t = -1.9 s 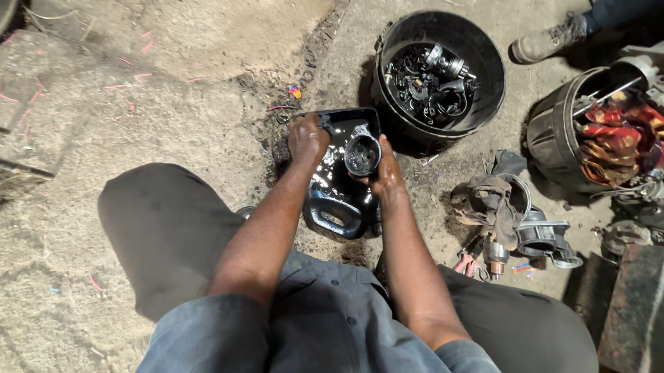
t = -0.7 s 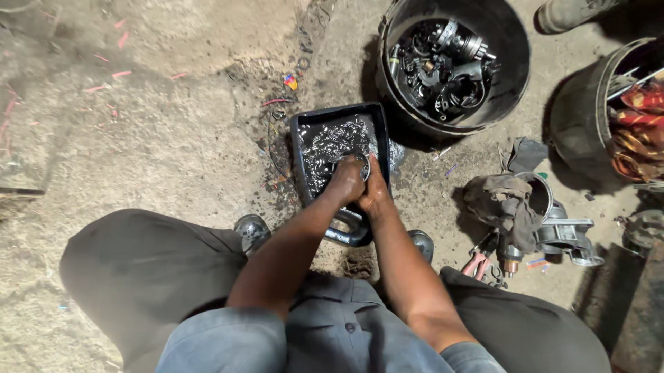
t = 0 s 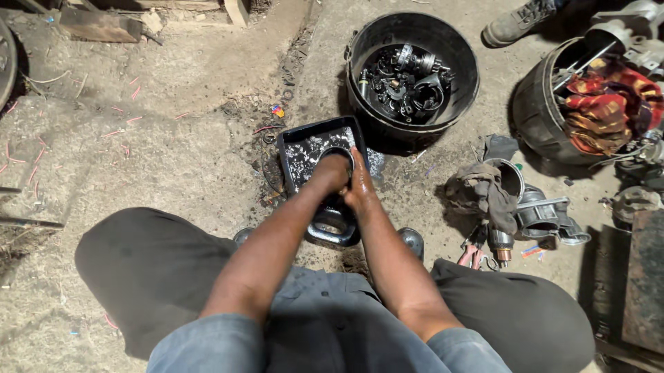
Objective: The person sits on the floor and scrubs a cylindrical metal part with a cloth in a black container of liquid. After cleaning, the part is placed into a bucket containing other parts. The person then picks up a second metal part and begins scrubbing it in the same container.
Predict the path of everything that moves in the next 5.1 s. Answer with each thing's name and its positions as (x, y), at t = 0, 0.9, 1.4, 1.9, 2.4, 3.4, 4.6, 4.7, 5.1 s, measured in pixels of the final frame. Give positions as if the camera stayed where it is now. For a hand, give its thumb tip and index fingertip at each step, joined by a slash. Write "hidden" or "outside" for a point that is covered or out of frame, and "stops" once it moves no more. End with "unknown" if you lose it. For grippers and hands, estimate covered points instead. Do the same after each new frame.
cylindrical metal end cap: (337, 164) (332, 160) (339, 150) (335, 153) (328, 149) (332, 147) (336, 149) (333, 150) (337, 145)
small dark scrubbing cloth: (335, 160) (325, 151) (328, 150) (335, 158) (337, 150) (336, 158) (337, 146) (334, 145) (340, 139)
left hand: (343, 174)/(345, 169) (328, 151)/(326, 146) (333, 148)/(331, 137) (332, 169)/(343, 159) (340, 159)/(335, 143) (336, 142)/(338, 143) (345, 163)/(350, 158) (338, 160)/(341, 153) (341, 156)/(350, 137)
right hand: (354, 146)/(342, 150) (339, 154)/(328, 158) (353, 148)/(348, 136) (355, 137)/(336, 138) (352, 134)/(332, 140) (346, 140)/(334, 135) (359, 135)/(339, 137) (357, 133)/(341, 134) (360, 133)/(336, 132)

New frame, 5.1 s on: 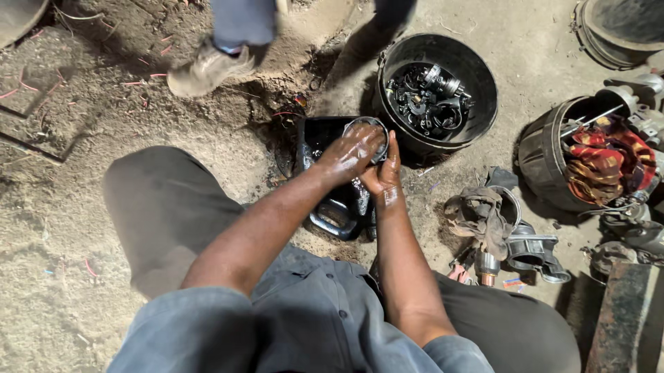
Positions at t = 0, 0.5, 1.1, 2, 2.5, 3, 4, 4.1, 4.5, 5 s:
cylindrical metal end cap: (366, 139) (367, 138) (362, 146) (361, 138) (364, 137) (360, 139) (357, 143) (356, 148) (352, 147) (349, 147)
small dark scrubbing cloth: (368, 135) (358, 131) (361, 146) (352, 126) (360, 129) (354, 129) (362, 145) (359, 144) (356, 157) (355, 157)
left hand: (366, 151)/(378, 135) (350, 138)/(348, 132) (350, 151)/(353, 148) (345, 135)/(344, 121) (350, 133)/(355, 122) (358, 138)/(357, 142) (369, 155)/(373, 148) (365, 162)/(369, 157) (359, 152)/(366, 146) (357, 159)/(363, 152)
right hand: (391, 131)/(367, 126) (390, 131)/(368, 126) (385, 137)/(363, 134) (388, 127)/(373, 123) (385, 123)/(372, 119) (378, 127)/(369, 122) (377, 138)/(367, 134) (374, 138)/(367, 135) (375, 139)/(360, 141) (375, 147)/(358, 146)

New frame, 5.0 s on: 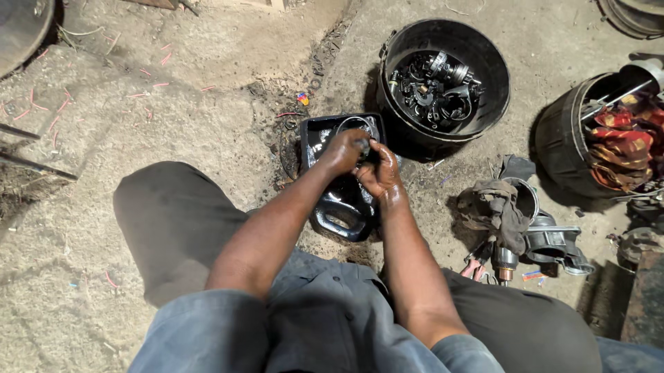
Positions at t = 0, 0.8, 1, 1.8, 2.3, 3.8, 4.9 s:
cylindrical metal end cap: (355, 138) (371, 132) (370, 127) (370, 144) (370, 137) (374, 137) (363, 141)
small dark scrubbing cloth: (362, 148) (372, 142) (375, 131) (368, 141) (329, 128) (379, 139) (366, 138)
left hand: (364, 150)/(370, 142) (374, 133)/(375, 122) (375, 139)/(379, 129) (369, 161)/(370, 162) (335, 143)/(334, 141) (375, 147)/(376, 139) (362, 150)/(364, 142)
right hand: (381, 137)/(364, 137) (393, 130)/(376, 125) (394, 126)/(373, 124) (399, 128)/(376, 130) (399, 133)/(382, 130) (399, 130)/(379, 129) (391, 125)/(369, 126)

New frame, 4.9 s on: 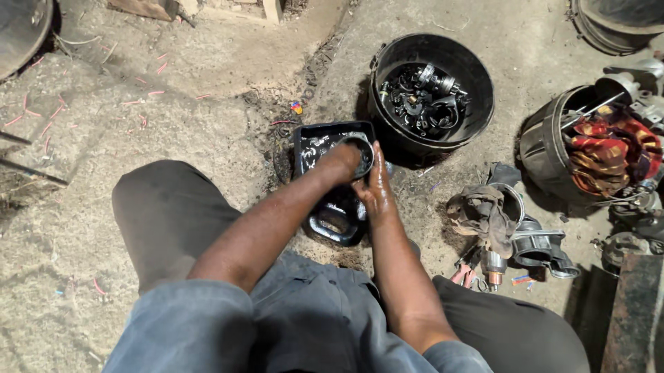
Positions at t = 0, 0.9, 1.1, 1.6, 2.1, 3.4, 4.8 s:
cylindrical metal end cap: (354, 156) (361, 146) (368, 150) (363, 148) (360, 151) (363, 150) (348, 167)
small dark scrubbing cloth: (357, 154) (369, 145) (369, 153) (367, 140) (359, 145) (337, 155) (326, 158)
left hand: (353, 166)/(354, 158) (363, 152)/(371, 141) (362, 165)/(371, 158) (358, 150)/(371, 137) (362, 168)/(359, 162) (338, 164)/(344, 158) (325, 170)/(325, 165)
right hand: (380, 141)/(359, 142) (387, 143)/(367, 141) (390, 143)/(366, 143) (387, 140)/(365, 135) (379, 140)/(365, 137) (387, 137)/(372, 136) (358, 146)/(357, 150)

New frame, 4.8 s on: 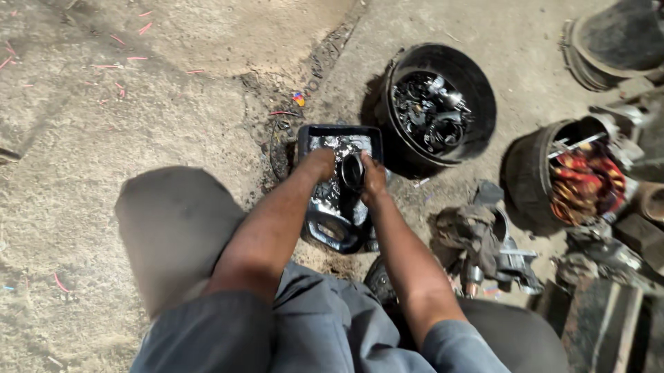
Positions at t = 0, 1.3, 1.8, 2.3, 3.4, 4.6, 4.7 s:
cylindrical metal end cap: (352, 171) (386, 139) (431, 116) (417, 156) (401, 124) (370, 135) (342, 140)
left hand: (325, 171)/(326, 164) (348, 127)/(344, 138) (427, 73)/(424, 107) (436, 128)/(420, 136) (404, 111)/(386, 94) (384, 112)/(367, 107) (368, 128)/(352, 117)
right hand: (366, 151)/(362, 152) (389, 131)/(396, 121) (404, 146)/(463, 84) (398, 183)/(453, 122) (413, 175)/(421, 154) (394, 189)/(400, 175) (396, 209)/(395, 204)

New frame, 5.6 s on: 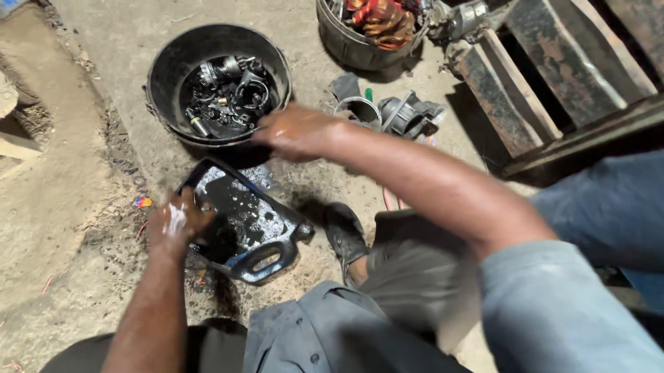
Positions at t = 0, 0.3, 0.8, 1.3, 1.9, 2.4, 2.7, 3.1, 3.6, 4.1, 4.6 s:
cylindrical metal end cap: (197, 216) (216, 179) (225, 111) (237, 111) stops
flanged metal motor housing: (411, 115) (411, 115) (411, 115) (411, 115) (421, 109) (421, 94) (435, 100) (436, 45) (263, 142) (238, 178) (238, 171)
left hand: (202, 190)/(187, 191) (197, 166)/(188, 172) (219, 95)/(198, 105) (225, 116)/(206, 106) (175, 190)/(162, 185) (226, 205)/(217, 201) (222, 215)/(216, 211) (234, 222)/(228, 205) (240, 219)/(238, 212) (229, 214)/(228, 197) (233, 214)/(232, 211)
right hand: (281, 155)/(263, 138) (356, 130)/(347, 100) (379, 139)/(364, 117) (376, 134)/(369, 115) (437, 99)/(446, 96) (429, 76)/(418, 80) (435, 85)/(427, 90) (450, 31)/(444, 33) (267, 123)/(272, 133) (242, 174)/(250, 178) (238, 172)/(245, 174)

